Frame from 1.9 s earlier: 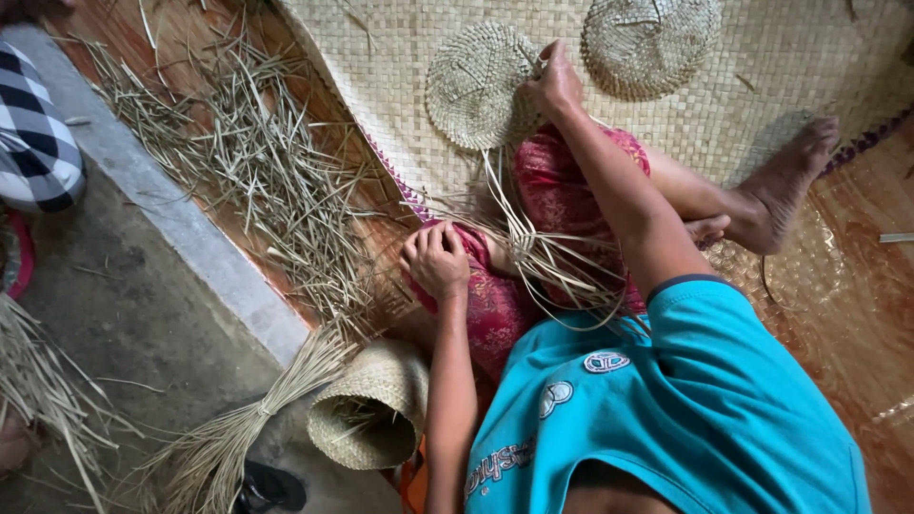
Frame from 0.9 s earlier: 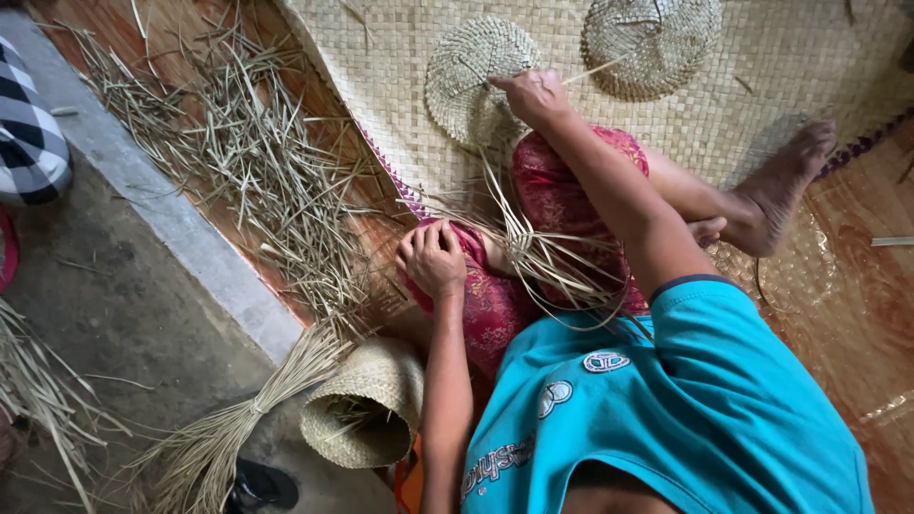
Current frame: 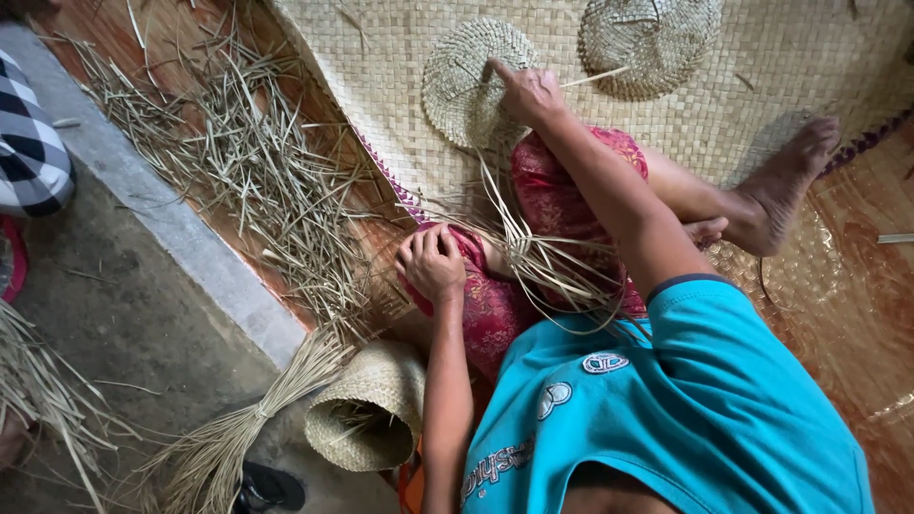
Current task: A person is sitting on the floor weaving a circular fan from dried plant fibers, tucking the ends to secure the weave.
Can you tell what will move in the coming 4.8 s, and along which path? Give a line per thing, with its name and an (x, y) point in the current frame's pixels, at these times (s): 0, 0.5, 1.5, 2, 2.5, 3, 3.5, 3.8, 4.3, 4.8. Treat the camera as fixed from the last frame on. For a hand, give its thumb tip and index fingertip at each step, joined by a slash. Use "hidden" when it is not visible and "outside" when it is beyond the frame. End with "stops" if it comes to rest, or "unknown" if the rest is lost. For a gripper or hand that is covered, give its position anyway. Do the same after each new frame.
single dried fiber strip: (590, 79) (591, 79) (619, 103) (533, 112) (522, 111) (515, 106) (512, 107) (512, 101) (510, 94) (534, 53)
right hand: (512, 82)/(488, 68) (513, 83)/(492, 47) (546, 97)/(535, 92) (528, 108)/(519, 110) (533, 91)/(509, 103) (531, 95)/(503, 97) (527, 98)/(499, 96) (533, 88)/(494, 86) (517, 111)/(500, 84) (524, 77)/(556, 46)

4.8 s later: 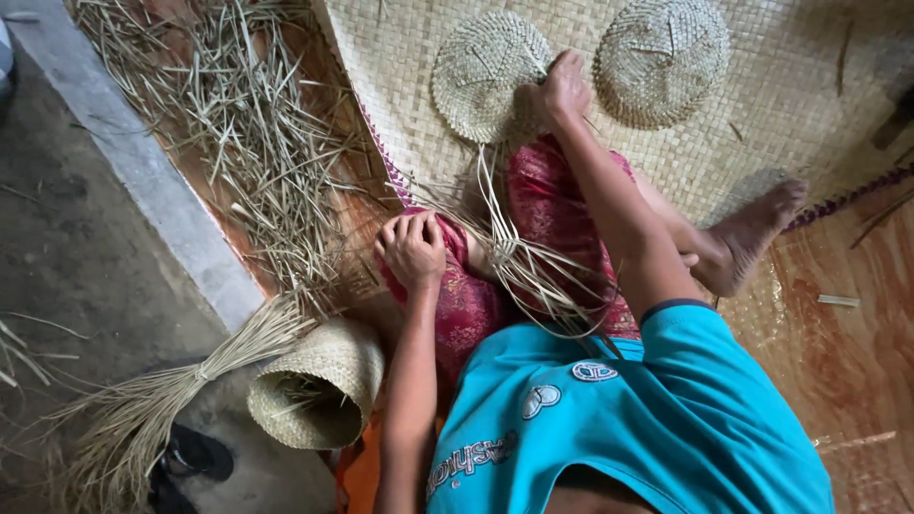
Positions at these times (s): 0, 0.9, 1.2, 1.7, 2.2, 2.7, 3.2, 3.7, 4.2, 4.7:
round woven fiber fan: (491, 77) (498, 84) (497, 81) (511, 104) (472, 223) (466, 227) (469, 222) stops
single dried fiber strip: (538, 64) (544, 64) (552, 58) (644, 69) (591, 148) (567, 170) stops
left hand: (432, 216)/(430, 218) (434, 218)/(431, 219) (433, 218)/(431, 220) (390, 218)/(385, 205) (440, 224)/(440, 207) (458, 240)/(452, 219) (462, 232)/(429, 211) (471, 226)/(418, 204) (473, 220)/(417, 200) (484, 219)/(420, 195)
right hand: (525, 85)/(561, 62) (547, 94)/(566, 63) (537, 80)/(553, 65) (593, 100)/(616, 87) (558, 185)/(560, 169) (549, 186)/(553, 167) (546, 191)/(552, 173) (542, 194)/(545, 173) stops

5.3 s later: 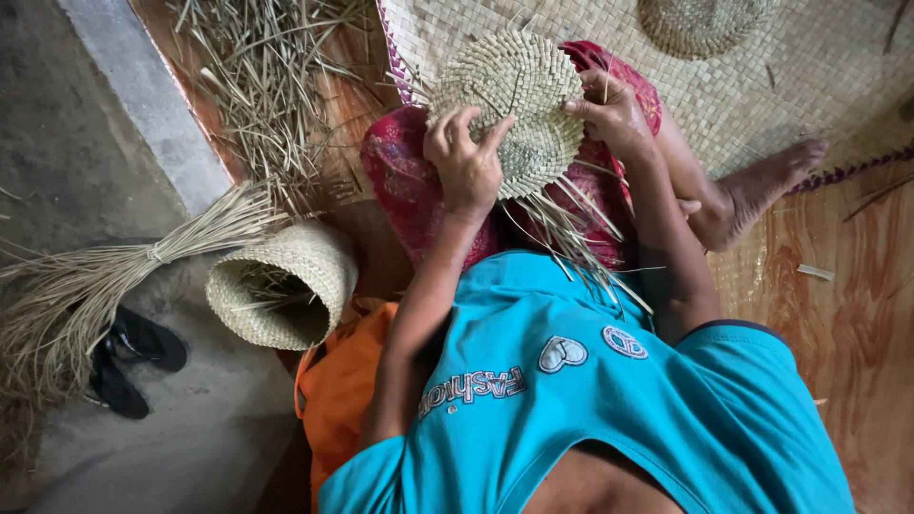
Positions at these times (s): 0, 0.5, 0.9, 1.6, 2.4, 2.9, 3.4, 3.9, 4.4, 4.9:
left hand: (491, 121)/(508, 112) (478, 134)/(511, 112) (477, 137)/(510, 112) (482, 121)/(515, 91) (456, 92)/(453, 65) (479, 94)/(455, 57) (484, 93)/(455, 57) (492, 103)/(453, 59) (504, 113)/(452, 59) (506, 115)/(444, 55)

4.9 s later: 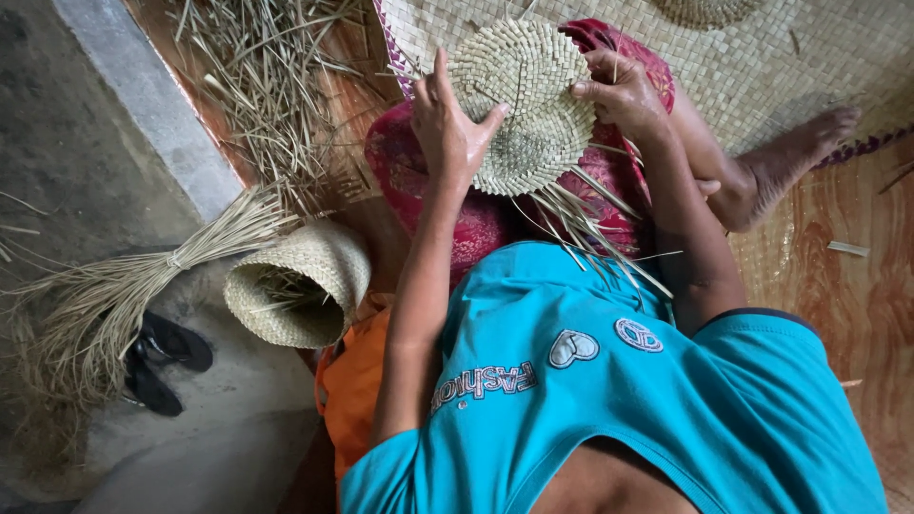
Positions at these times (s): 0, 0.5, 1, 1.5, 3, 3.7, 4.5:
round woven fiber fan: (517, 107) (518, 107) (524, 97) (519, 80) stops
single dried fiber strip: (615, 67) (619, 58) (634, 34) (638, 30) (638, 35) (632, 35) (630, 36)
left hand: (508, 106)/(440, 50) (507, 108)/(445, 48) (451, 98)/(438, 77) (445, 119)/(455, 97) (494, 157)/(476, 120) (497, 139)/(477, 131) (501, 114)/(420, 83)
right hand: (576, 89)/(575, 64) (583, 71)/(577, 70) (597, 66)/(599, 53) (604, 59)/(605, 49) (600, 61)/(602, 55) (597, 67)/(602, 47) (593, 68)/(599, 56)

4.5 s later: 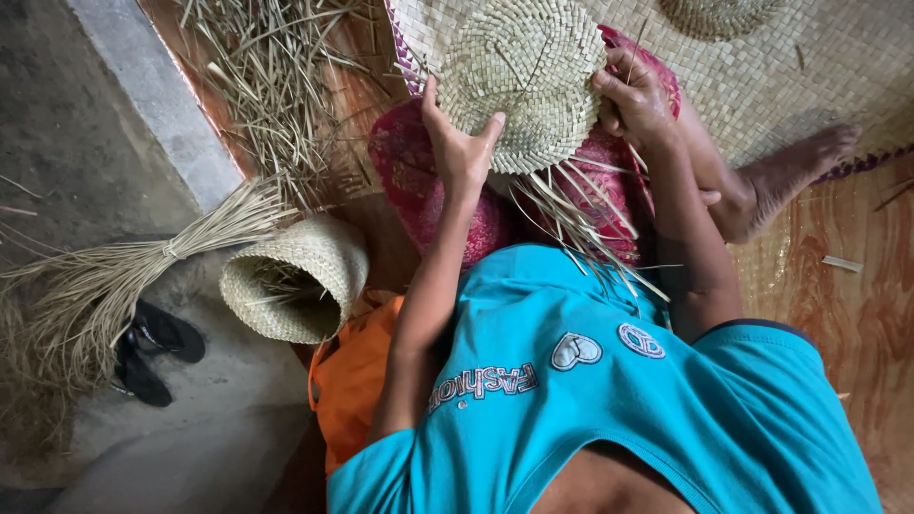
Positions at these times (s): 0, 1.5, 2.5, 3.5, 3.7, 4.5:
round woven fiber fan: (520, 84) (520, 86) (515, 100) (535, 114) stops
single dried fiber strip: (636, 44) (638, 49) (648, 169) (613, 200) (610, 200) hidden
left hand: (506, 116)/(426, 81) (495, 142)/(493, 138) (504, 138)/(492, 131) (493, 131)/(479, 73) (503, 137)/(484, 65) (504, 116)/(494, 38)
right hand: (598, 74)/(604, 63) (599, 72)/(603, 66) (570, 158)/(543, 159) (588, 162)/(608, 156) (581, 158)/(578, 159) (569, 166)/(568, 166)

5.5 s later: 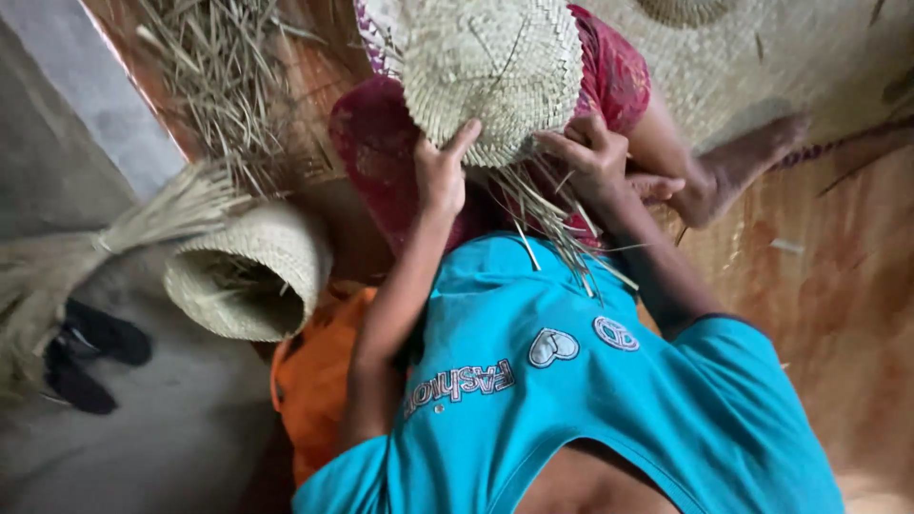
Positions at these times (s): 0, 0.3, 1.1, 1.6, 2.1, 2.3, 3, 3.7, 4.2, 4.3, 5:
round woven fiber fan: (491, 77) (493, 86) (497, 91) (500, 91) (509, 92) (509, 93) (507, 94) (504, 99) (510, 99) (513, 102) (546, 107)
single dried fiber strip: (566, 180) (559, 181) (563, 188) (560, 190) (557, 180) (556, 167) (546, 191) (548, 201) (551, 199) (553, 201) (564, 221)
left hand: (486, 124)/(457, 113) (489, 133)/(459, 120) (474, 149)/(466, 148) (481, 151)/(461, 136) (490, 149)/(472, 126) (492, 149)/(476, 129) (492, 143)/(469, 122) (486, 148)/(459, 130) (493, 151)/(466, 134) (495, 152)/(470, 135) (510, 125)/(503, 108)
right hand: (541, 147)/(541, 137) (546, 146)/(539, 145) (552, 149)/(547, 151) (551, 151)/(548, 150) (547, 150)/(547, 134) (549, 149)/(552, 137) (545, 158)/(545, 154) (537, 170)/(542, 166) (540, 165)/(546, 161) (545, 164)/(551, 162) (539, 193)/(547, 177)

